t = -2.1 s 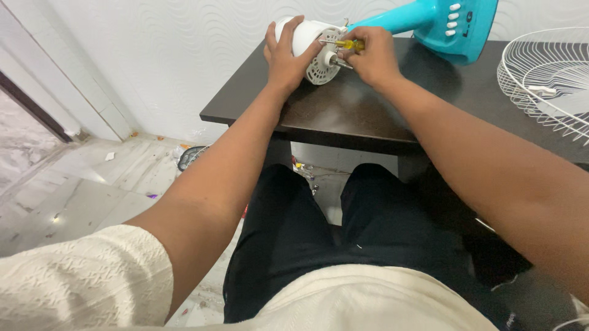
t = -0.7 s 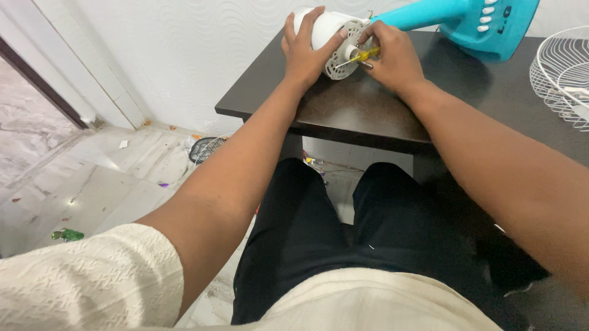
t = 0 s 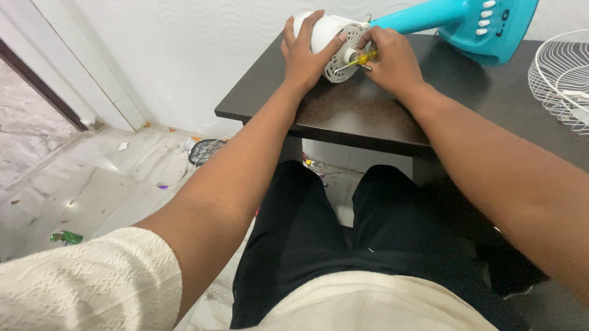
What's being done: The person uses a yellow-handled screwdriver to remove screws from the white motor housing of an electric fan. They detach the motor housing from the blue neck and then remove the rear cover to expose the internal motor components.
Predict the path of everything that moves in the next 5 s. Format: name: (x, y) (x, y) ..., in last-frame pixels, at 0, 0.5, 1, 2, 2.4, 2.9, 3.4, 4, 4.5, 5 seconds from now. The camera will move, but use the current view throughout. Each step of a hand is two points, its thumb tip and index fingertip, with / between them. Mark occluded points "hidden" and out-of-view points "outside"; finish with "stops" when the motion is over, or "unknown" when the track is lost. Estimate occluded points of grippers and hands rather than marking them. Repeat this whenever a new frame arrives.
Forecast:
yellow-handled screwdriver: (363, 59) (364, 61) (361, 60) (363, 60) (389, 54) (460, 44) (454, 49) (468, 48) (453, 48) (486, 44)
white fan motor housing: (331, 41) (331, 41) (331, 42) (332, 41) (333, 44) (319, 47) stops
left hand: (343, 42)/(321, 13) (344, 43)/(321, 12) (344, 42)/(322, 13) (344, 42)/(323, 13) (347, 38)/(319, 6) (417, 47)/(417, 34) (415, 53)/(413, 49) (413, 47)/(405, 46) (417, 50)/(408, 52) (423, 50)/(412, 52)
right hand: (357, 54)/(365, 45) (361, 53)/(364, 45) (359, 62)/(365, 46) (361, 58)/(365, 47) (384, 54)/(397, 45) (434, 48)/(427, 58) (421, 51)/(420, 59) (429, 53)/(434, 37) (419, 58)/(425, 56) (439, 56)/(445, 52)

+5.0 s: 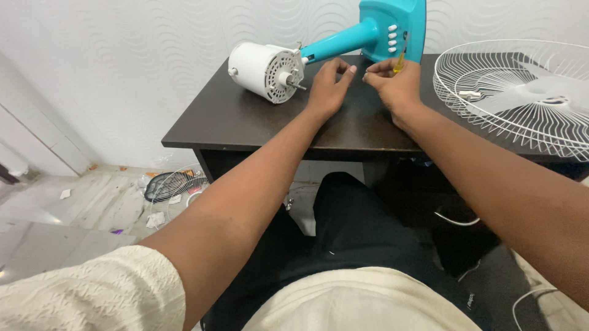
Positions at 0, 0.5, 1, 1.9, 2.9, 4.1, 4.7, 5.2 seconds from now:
yellow-handled screwdriver: (400, 62) (512, 9) (474, 45) (459, 61) (330, 79) (322, 61) (312, 71) (310, 73)
white fan motor housing: (266, 72) (266, 72) (266, 72) (266, 72) (273, 67) (272, 60) (268, 58) (274, 67)
left hand: (354, 68)/(346, 71) (366, 75)/(357, 78) (366, 79)/(356, 79) (367, 79)/(358, 80) (281, 104)/(269, 45) (279, 91)/(249, 38) (275, 90)/(246, 37) (278, 102)/(252, 43)
right hand: (367, 73)/(371, 69) (469, 27)/(480, 27) (454, 69)/(465, 66) (454, 83)/(457, 74) (313, 93)/(317, 89) (312, 62)/(308, 65) (297, 77)/(293, 66) (298, 82)/(297, 84)

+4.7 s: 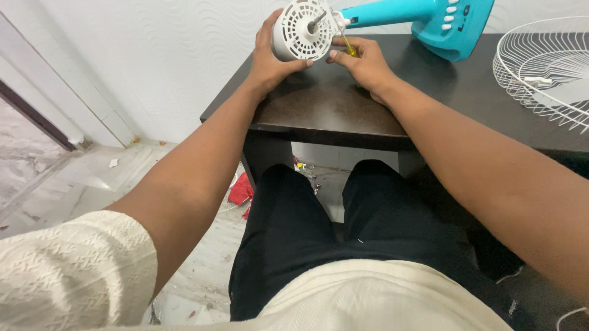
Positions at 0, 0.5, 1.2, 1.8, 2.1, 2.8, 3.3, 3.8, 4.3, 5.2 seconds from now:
yellow-handled screwdriver: (349, 47) (347, 49) (368, 38) outside (466, 7) (478, 9) (473, 29) (480, 29) (477, 17) (419, 35)
white fan motor housing: (302, 32) (308, 43) (307, 45) (305, 44) (303, 45) (304, 45) (302, 45) (300, 44) (296, 47) (293, 47)
blue fan base with neck: (433, 16) (433, 16) (433, 16) (424, 8) (423, 12) (426, 13) (423, 14) (426, 14) (420, 16) (408, 15)
left hand: (308, 67)/(280, 9) (310, 80)/(286, 15) (319, 75)/(296, 17) (308, 63)/(298, 19) (299, 63)/(296, 18) (295, 63)/(297, 21) (295, 54)/(296, 20) (271, 29)/(261, 17) (258, 43)/(258, 36) (250, 37)/(255, 50)
right hand: (332, 53)/(329, 41) (333, 59)/(331, 62) (356, 42)/(350, 53) (440, 4)/outside (436, 25)/(474, 4) (452, 25)/(485, 3) (446, 36)/(469, 26) (447, 34)/(480, 21) (441, 42)/(481, 7) (403, 43)/(418, 25)

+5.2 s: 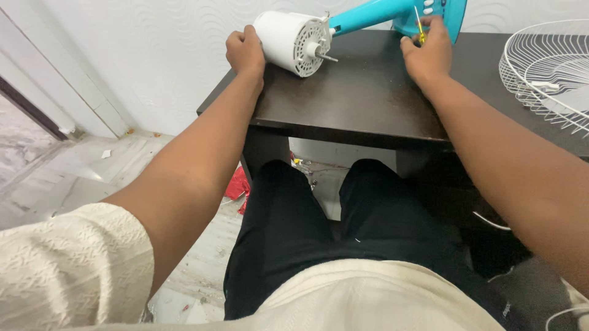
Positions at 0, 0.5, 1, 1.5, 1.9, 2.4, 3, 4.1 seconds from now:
yellow-handled screwdriver: (421, 33) (465, 14) (463, 24) hidden hidden hidden hidden hidden
white fan motor housing: (293, 42) (296, 44) (302, 43) (292, 46) (293, 50) (285, 52) (282, 52) (286, 47)
blue fan base with neck: (412, 11) (410, 6) (409, 8) (405, 8) (421, 6) (428, 3) outside (467, 6)
white plastic neck bracket: (329, 31) (329, 31) (329, 31) (329, 31) (329, 31) (330, 35) (330, 37) (344, 66)
left hand: (249, 31)/(254, 44) (256, 16)/(246, 23) (315, 59)/(294, 14) (282, 51)/(278, 17) (282, 28)/(290, 20) (333, 52)/(323, 31) (336, 53)/(320, 27) (342, 84)/(338, 56)
right hand: (404, 40)/(421, 22) (432, 25)/(470, 5) (430, 31)/(454, 20) (418, 14)/outside outside outside outside outside

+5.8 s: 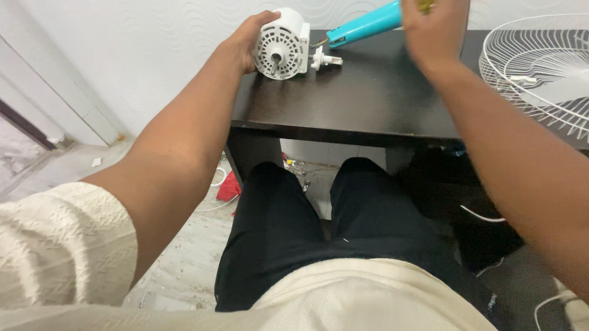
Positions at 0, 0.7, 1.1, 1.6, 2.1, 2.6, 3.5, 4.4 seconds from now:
yellow-handled screwdriver: hidden (371, 35) (419, 19) outside outside outside outside outside
white fan motor housing: (282, 46) (285, 46) (282, 47) (293, 50) (300, 48) stops
blue fan base with neck: hidden (428, 10) (428, 10) (428, 10) (428, 10) (431, 7) outside outside
white plastic neck bracket: (325, 60) (347, 44) (388, 25) (470, 2) outside outside outside (562, 113)
left hand: (274, 12)/(285, 29) (278, 16)/(291, 32) (271, 18)/(280, 31) (293, 22)/(290, 5) outside (376, 51)/(372, 6) (390, 20)/outside (472, 24)/outside

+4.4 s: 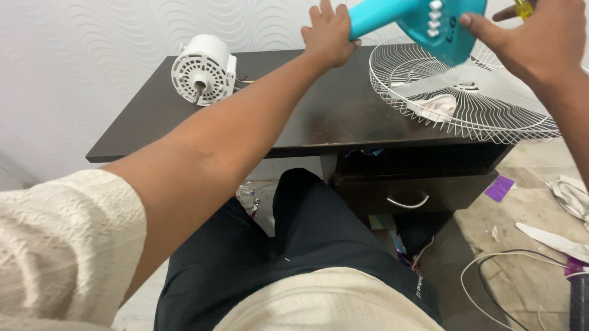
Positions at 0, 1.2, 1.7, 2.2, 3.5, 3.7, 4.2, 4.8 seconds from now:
yellow-handled screwdriver: (524, 9) hidden hidden hidden (296, 58) stops
white fan motor housing: (204, 70) (204, 70) (208, 77) (220, 77) (250, 65) (247, 64) (247, 64) (257, 67)
blue fan base with neck: (419, 17) (465, 40) (446, 48) (397, 49) stops
left hand: (355, 45)/(340, 15) (221, 39)/(201, 29) (205, 43)/(214, 62) (218, 43)/(231, 63) (257, 65)/(235, 55) (256, 65)/(235, 55) (248, 55)/(243, 52) (248, 55)/(250, 50)
right hand: (469, 39)/(498, 9) (489, 40)/(490, 47) (481, 41)/(484, 47) unknown

